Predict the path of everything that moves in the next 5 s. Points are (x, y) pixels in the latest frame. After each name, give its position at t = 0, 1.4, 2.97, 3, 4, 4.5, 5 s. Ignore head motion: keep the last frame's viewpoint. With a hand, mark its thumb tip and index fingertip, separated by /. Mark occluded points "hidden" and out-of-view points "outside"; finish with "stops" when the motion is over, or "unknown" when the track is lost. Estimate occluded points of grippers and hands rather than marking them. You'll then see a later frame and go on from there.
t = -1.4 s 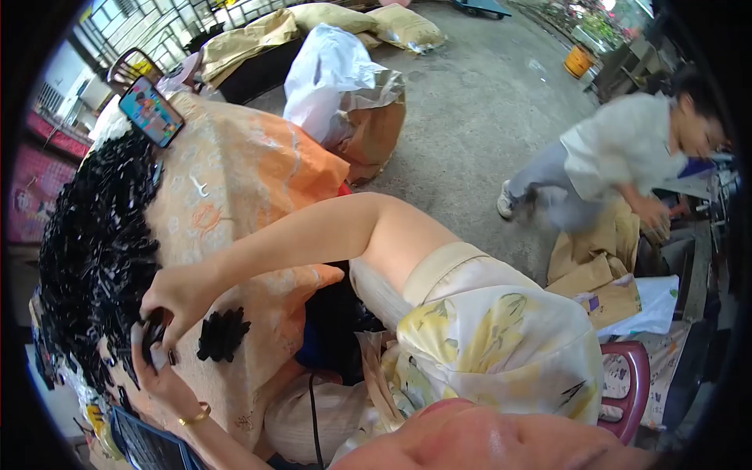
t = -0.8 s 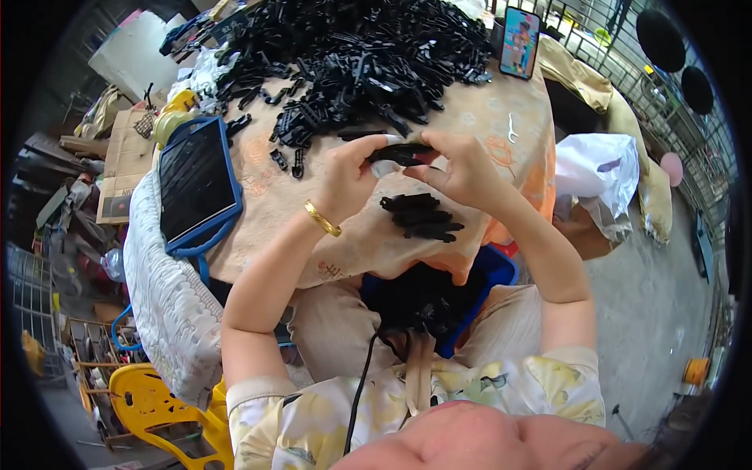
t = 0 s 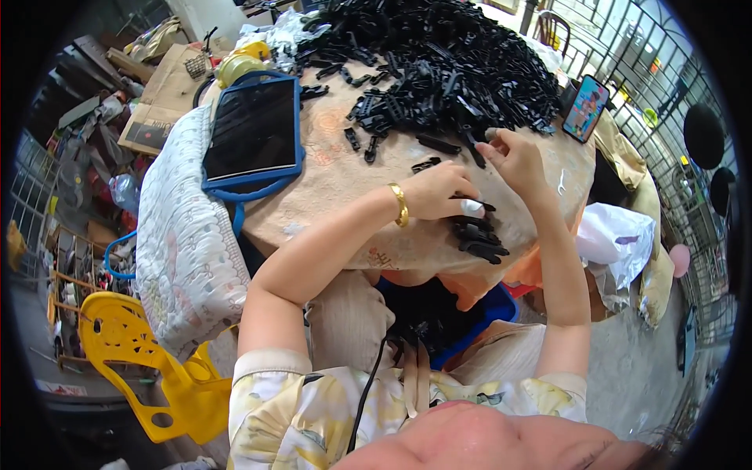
black plastic clip: (472, 206) (494, 218) stops
black plastic clip: (438, 145) (465, 153) (475, 210) stops
black plastic clip: hidden hidden (444, 144) (444, 144) (458, 143) (467, 160) (468, 152)
left hand: (476, 211)/(473, 197) (466, 154)/(469, 150) (463, 194)/(466, 184) (462, 188)/(465, 181) (446, 152)/(456, 131) (458, 161)/(458, 149) (463, 163)/(464, 136)
right hand: (483, 147)/(491, 142) (481, 165)/(481, 153) (500, 131)/(505, 119) (499, 129)/(503, 116) (465, 152)/(466, 142) (466, 173)/(476, 161) (480, 168)/(487, 158)

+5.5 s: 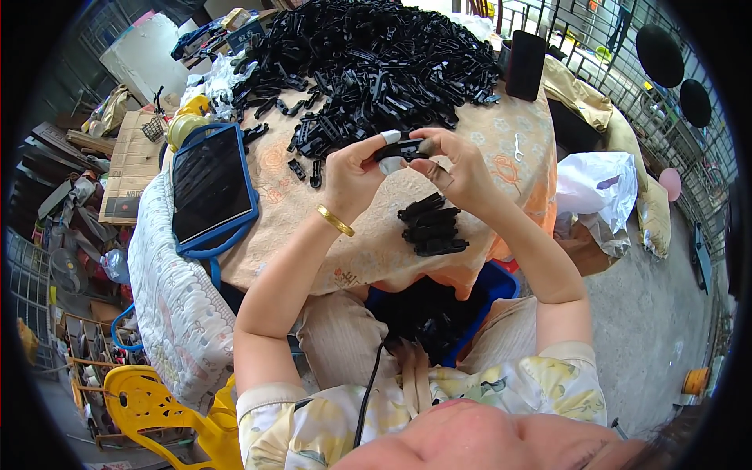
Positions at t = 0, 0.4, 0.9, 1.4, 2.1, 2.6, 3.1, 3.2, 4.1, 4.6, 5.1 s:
black plastic clip: (401, 150) (411, 163) (405, 148) (401, 160) (407, 166) (425, 212) stops
black plastic clip: hidden hidden hidden hidden hidden hidden (342, 135) (344, 134) (347, 126) (352, 122) (347, 119)
left hand: (399, 163)/(392, 134) (400, 172)/(401, 145) (403, 164)/(399, 144) (399, 171)/(398, 150) (405, 179)/(406, 160) (390, 173)/(390, 166) (337, 140)/(339, 125) (343, 138)/(339, 124) (331, 120)/(343, 120) (337, 122)/(339, 119) (345, 122)/(339, 110)
right hand: (414, 165)/(423, 152) (420, 177)/(417, 158) (416, 162)/(426, 148) (414, 176)/(417, 156) (421, 178)/(424, 169) (394, 140)/(393, 131) (362, 146)/(357, 133) (364, 141)/(359, 129) (360, 129)/(355, 125) (358, 136)/(368, 130) (364, 124)/(368, 119)

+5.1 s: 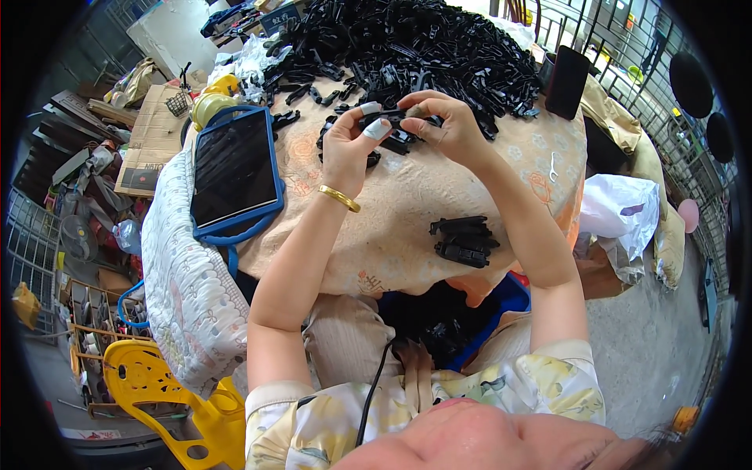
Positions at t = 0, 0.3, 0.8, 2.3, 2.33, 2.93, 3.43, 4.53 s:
black plastic clip: (388, 117) (388, 118) (401, 120) (425, 221) stops
black plastic clip: hidden hidden hidden (377, 140) (372, 131) (384, 134) (382, 134) (396, 157)
left hand: (385, 120)/(379, 106) (393, 128)/(382, 108) (395, 130)/(387, 112) (362, 148)/(363, 139) (363, 146)/(364, 138) (387, 141)/(381, 125) (384, 142)/(381, 120) (382, 151)/(382, 138)
right hand: (405, 125)/(409, 120) (401, 127)/(409, 120) (405, 141)/(402, 115) (400, 170)/(398, 157) (401, 161)/(399, 150) (390, 142)/(395, 128) (395, 142)/(395, 115) (408, 177)/(407, 164)

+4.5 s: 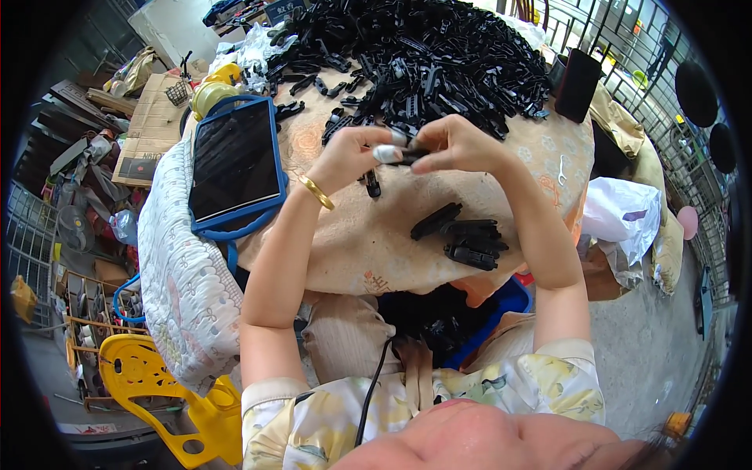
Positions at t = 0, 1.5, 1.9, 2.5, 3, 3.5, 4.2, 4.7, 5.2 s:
black plastic clip: (407, 154) (405, 230) stops
black plastic clip: hidden (401, 128) (390, 134) (398, 137) (412, 147) (413, 209) stops
black plastic clip: hidden hidden hidden hidden hidden hidden (408, 145) (398, 130) (405, 135)
left hand: (392, 147)/(391, 133) (384, 132)/(397, 127) (391, 141)/(389, 118) (390, 150)/(392, 129) (390, 143)/(386, 117) (374, 139)/(369, 127) (370, 122)/(375, 113) (393, 132)/(398, 124) (389, 146)/(393, 125)
right hand: (418, 174)/(417, 161) (402, 141)/(395, 117) (402, 148)/(396, 120) (405, 149)/(407, 130) (412, 167)/(404, 148) (383, 176)/(385, 158) (408, 140)/(401, 125) (408, 139)/(412, 130) (408, 153)/(407, 126)

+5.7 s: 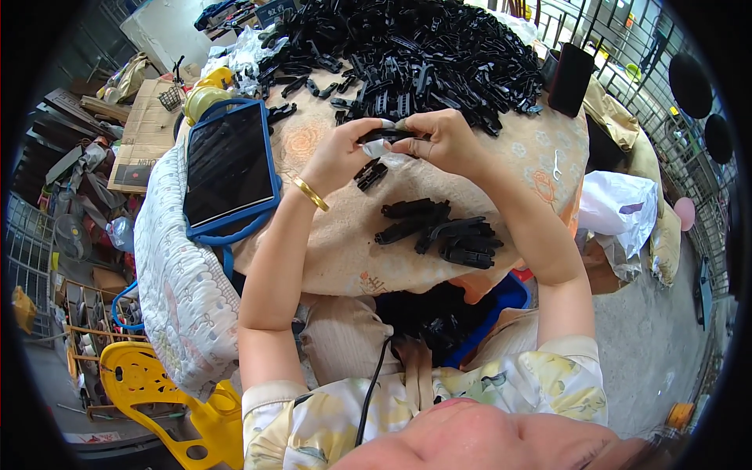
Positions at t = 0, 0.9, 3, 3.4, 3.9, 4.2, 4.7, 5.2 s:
black plastic clip: (389, 135) (424, 211) hidden hidden hidden hidden hidden hidden
black plastic clip: hidden (408, 150) (393, 133) (391, 160) (390, 189) stops
left hand: (386, 145)/(384, 127) (397, 148)/(401, 135) (398, 146)/(396, 126) (374, 124)/(368, 107) (180, 199)/(186, 200) (188, 194)/(186, 192) (178, 183)/(179, 186) (175, 169)/(176, 170)
right hand: (401, 151)/(402, 136) (417, 113)/(416, 97) (409, 143)/(403, 121) (409, 170)/(404, 154) (400, 181)/(407, 167) (402, 178)/(406, 163) (403, 175)/(410, 162) (392, 160)/(392, 143)

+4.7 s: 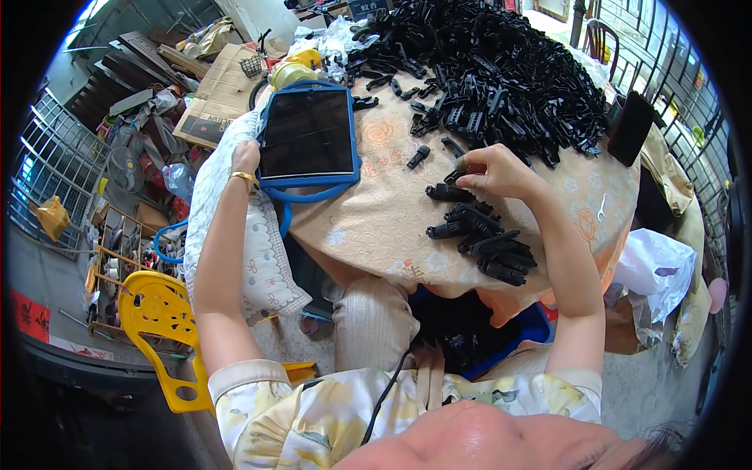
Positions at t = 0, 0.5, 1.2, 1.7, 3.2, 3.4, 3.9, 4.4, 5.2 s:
tablet in blue case: (308, 136) (310, 131) (304, 141) (310, 144) (326, 144) stops
black plastic clip: hidden hidden hidden hidden (451, 138) (425, 119) (434, 136) (460, 140) (455, 143)
left hand: (255, 144)/(254, 147) (257, 129)/(257, 131) (274, 139)/(267, 140) (268, 139)/(269, 148) (436, 135)/(439, 130) (415, 121)/(422, 121) (426, 134)/(437, 139) (450, 141)/(456, 136) (452, 153)/(452, 133)
right hand: (463, 184)/(472, 174) (456, 168)/(459, 153) (309, 200)/(304, 189) (315, 205)/(301, 190) (466, 142)/(470, 140) (452, 176)/(447, 164) (458, 156)/(453, 137) (465, 144)/(465, 123) (462, 159)/(466, 146)

